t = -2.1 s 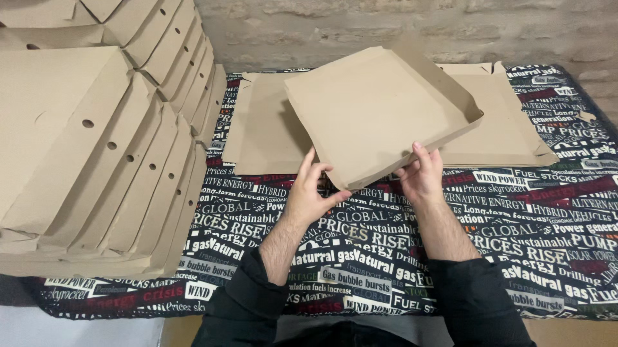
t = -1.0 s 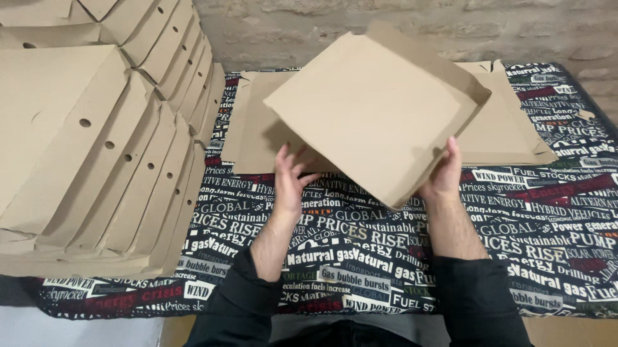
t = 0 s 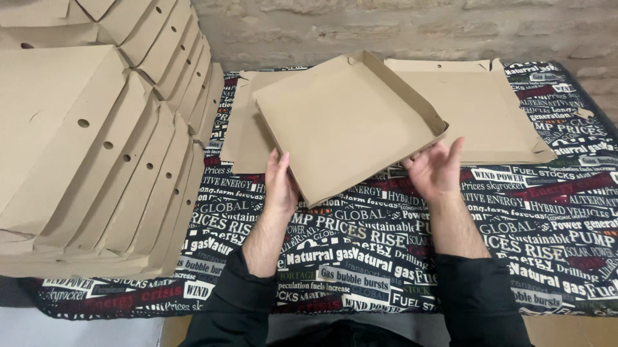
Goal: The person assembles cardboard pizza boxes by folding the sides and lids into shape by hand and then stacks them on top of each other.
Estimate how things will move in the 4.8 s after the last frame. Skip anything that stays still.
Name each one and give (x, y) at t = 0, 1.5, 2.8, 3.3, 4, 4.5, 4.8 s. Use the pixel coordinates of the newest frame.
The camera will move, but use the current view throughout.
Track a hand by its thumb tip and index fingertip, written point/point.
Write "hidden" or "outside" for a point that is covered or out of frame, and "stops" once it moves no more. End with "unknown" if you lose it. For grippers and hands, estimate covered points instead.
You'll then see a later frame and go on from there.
cardboard pizza box base: (348, 127) (339, 136) (307, 147) (307, 147) (301, 138) stops
cardboard pizza box lid with hole: (468, 110) (468, 110) (468, 110) (468, 110) (453, 99) (480, 87) (522, 108)
left hand: (284, 156)/(279, 148) (272, 154)/(278, 152) (254, 161)/(246, 152) (315, 176)/(304, 169) (297, 192)/(307, 189) (346, 181)/(342, 170) (391, 148)/(388, 135)
right hand: (471, 143)/(425, 125) (429, 139)/(436, 131) (446, 136)/(443, 136) (423, 162)/(433, 148) (436, 159)/(438, 158) (464, 113)/(465, 108) (447, 135)/(448, 128)

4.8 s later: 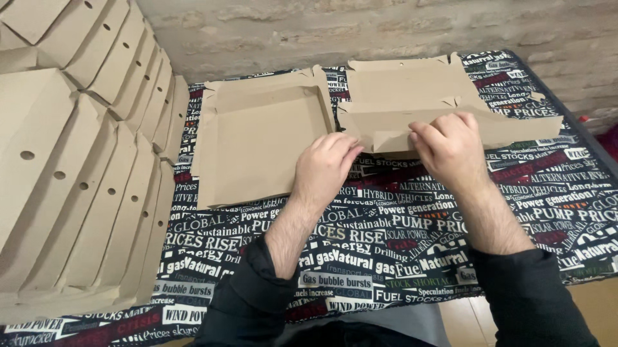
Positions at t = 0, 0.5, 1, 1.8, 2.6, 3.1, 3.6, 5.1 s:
cardboard pizza box lid with hole: (439, 125) (447, 123) (446, 132) (359, 139) (337, 123) (342, 161) (338, 137) (366, 117)
left hand: (360, 149)/(356, 136) (379, 149)/(380, 144) (380, 165)/(373, 148) (272, 181)/(260, 174) (274, 167)/(264, 156) (249, 165)/(250, 154) (218, 167)/(258, 149) (332, 195)/(335, 196)
right hand: (413, 131)/(413, 124) (407, 141)/(409, 137) (413, 176)/(419, 171) (449, 134)/(430, 140) (372, 156)/(370, 144) (437, 142)/(400, 139) (424, 143)/(401, 145) (405, 150)/(405, 151)

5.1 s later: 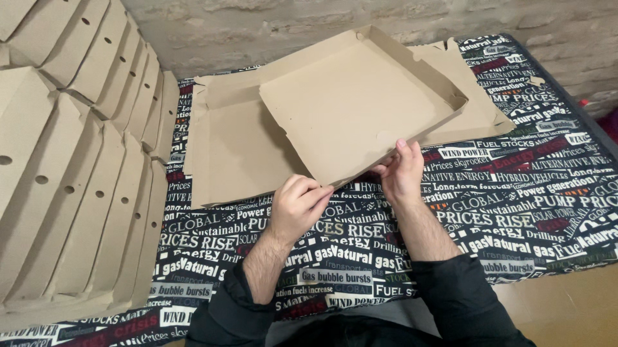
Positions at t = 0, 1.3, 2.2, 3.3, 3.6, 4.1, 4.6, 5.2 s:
cardboard pizza box lid with hole: (359, 106) (355, 146) (368, 112) (368, 106) (369, 106) (435, 76) (406, 46) (318, 41)
left hand: (329, 188)/(331, 190) (266, 163)/(265, 155) (344, 199)/(339, 191) (342, 198)/(342, 195) (336, 197)/(334, 190) (230, 213)/(175, 189) (225, 206)/(202, 190) (224, 205)/(207, 193)
right hand: (402, 140)/(402, 141) (444, 132)/(434, 139) (402, 141)/(401, 139) (402, 146)/(402, 138) (410, 143)/(411, 136) (461, 128)/(464, 123) (417, 75)/(440, 56) (340, 69)/(349, 40)

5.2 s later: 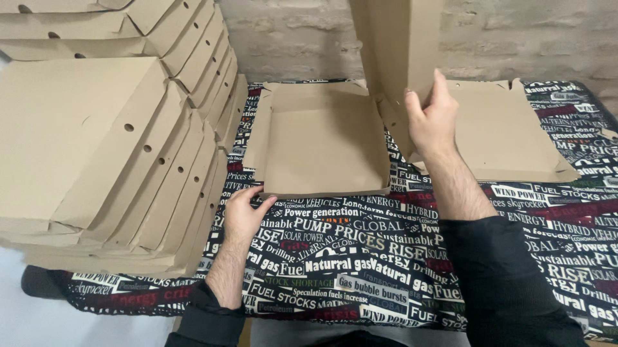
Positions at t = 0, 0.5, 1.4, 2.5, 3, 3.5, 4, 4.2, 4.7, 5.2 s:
cardboard pizza box base: (323, 147) (316, 150) (307, 179) hidden (359, 188) hidden hidden hidden hidden hidden
cardboard pizza box lid with hole: (398, 63) (325, 99) (318, 131) (318, 142) (322, 140) (322, 140) (322, 141) (321, 141) (314, 138) (322, 113)
left hand: (273, 199)/(261, 186) (273, 200)/(261, 187) (270, 199)/(261, 189) (273, 202)/(265, 175) (273, 201)/(264, 173) (274, 205)/(268, 177) (281, 207)/(270, 176) (278, 198)/(268, 176) (259, 171)/(229, 172) (292, 162)/(264, 154)
right hand: (413, 90)/(428, 65) (332, 109)/(332, 88) (324, 165)/(316, 143) (340, 174)/(348, 152) (386, 194)/(390, 179) (394, 154)/(390, 158) (383, 167)/(388, 172) (383, 166)/(387, 173) (372, 171)/(380, 170) (417, 150)/(392, 165)

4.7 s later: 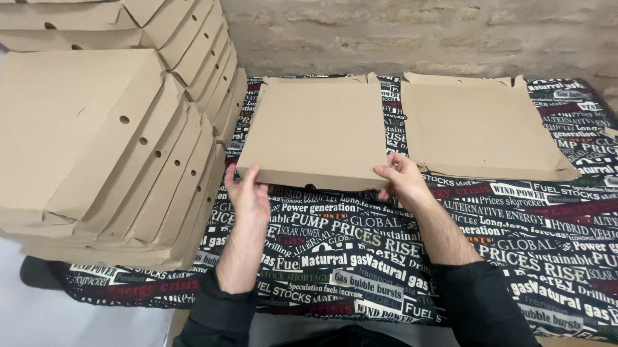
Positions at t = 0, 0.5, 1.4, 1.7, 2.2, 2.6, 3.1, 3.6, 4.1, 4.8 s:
cardboard pizza box lid with hole: (315, 133) (322, 109) outside outside (89, 87) stops
cardboard pizza box base blank: (314, 79) (314, 79) (314, 79) (314, 79) (314, 79) (314, 79) (316, 121) (320, 113) (364, 151) (369, 138)
left hand: (260, 166)/(230, 166) (292, 157)/(264, 149) outside outside (170, 174)/(143, 165) (339, 182)/(334, 170) (335, 165)/(332, 167) (334, 149)/(340, 146) (346, 199)/(346, 200) (372, 213)/(363, 202)
right hand: (373, 168)/(381, 167) (419, 147)/(393, 162) (400, 148)/(385, 165) (399, 148)/(384, 167) (395, 152)/(383, 168) (396, 158)/(393, 170) (402, 155)/(399, 171) (413, 150)/(403, 165) (460, 146)/(408, 147) (424, 146)/(416, 149)

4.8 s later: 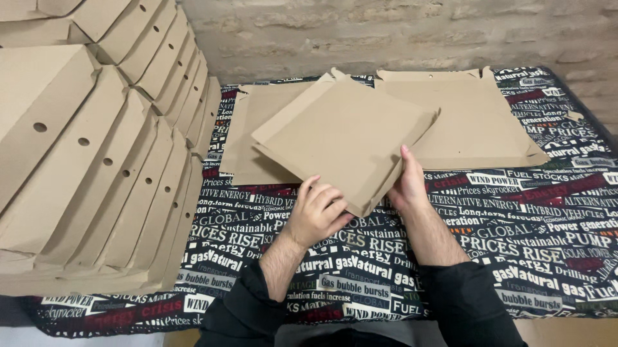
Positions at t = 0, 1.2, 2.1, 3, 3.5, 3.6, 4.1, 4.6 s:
cardboard pizza box base blank: (343, 140) (365, 126) (360, 148) (382, 119) (385, 124) (387, 124) (377, 120) (369, 120)
left hand: (354, 214)/(345, 204) (350, 203)/(338, 193) (274, 172)/(284, 173) (354, 207)/(349, 186) (346, 200)/(343, 200) (346, 203)/(344, 202) (346, 198)/(345, 195) (311, 174)/(293, 162)
right hand: (400, 143)/(393, 147) (400, 150)/(397, 148) (454, 144)/(421, 133) (408, 156)/(408, 151) (413, 150)/(412, 150) (415, 149)/(413, 151) (404, 156)/(404, 154) (405, 160)/(404, 154)

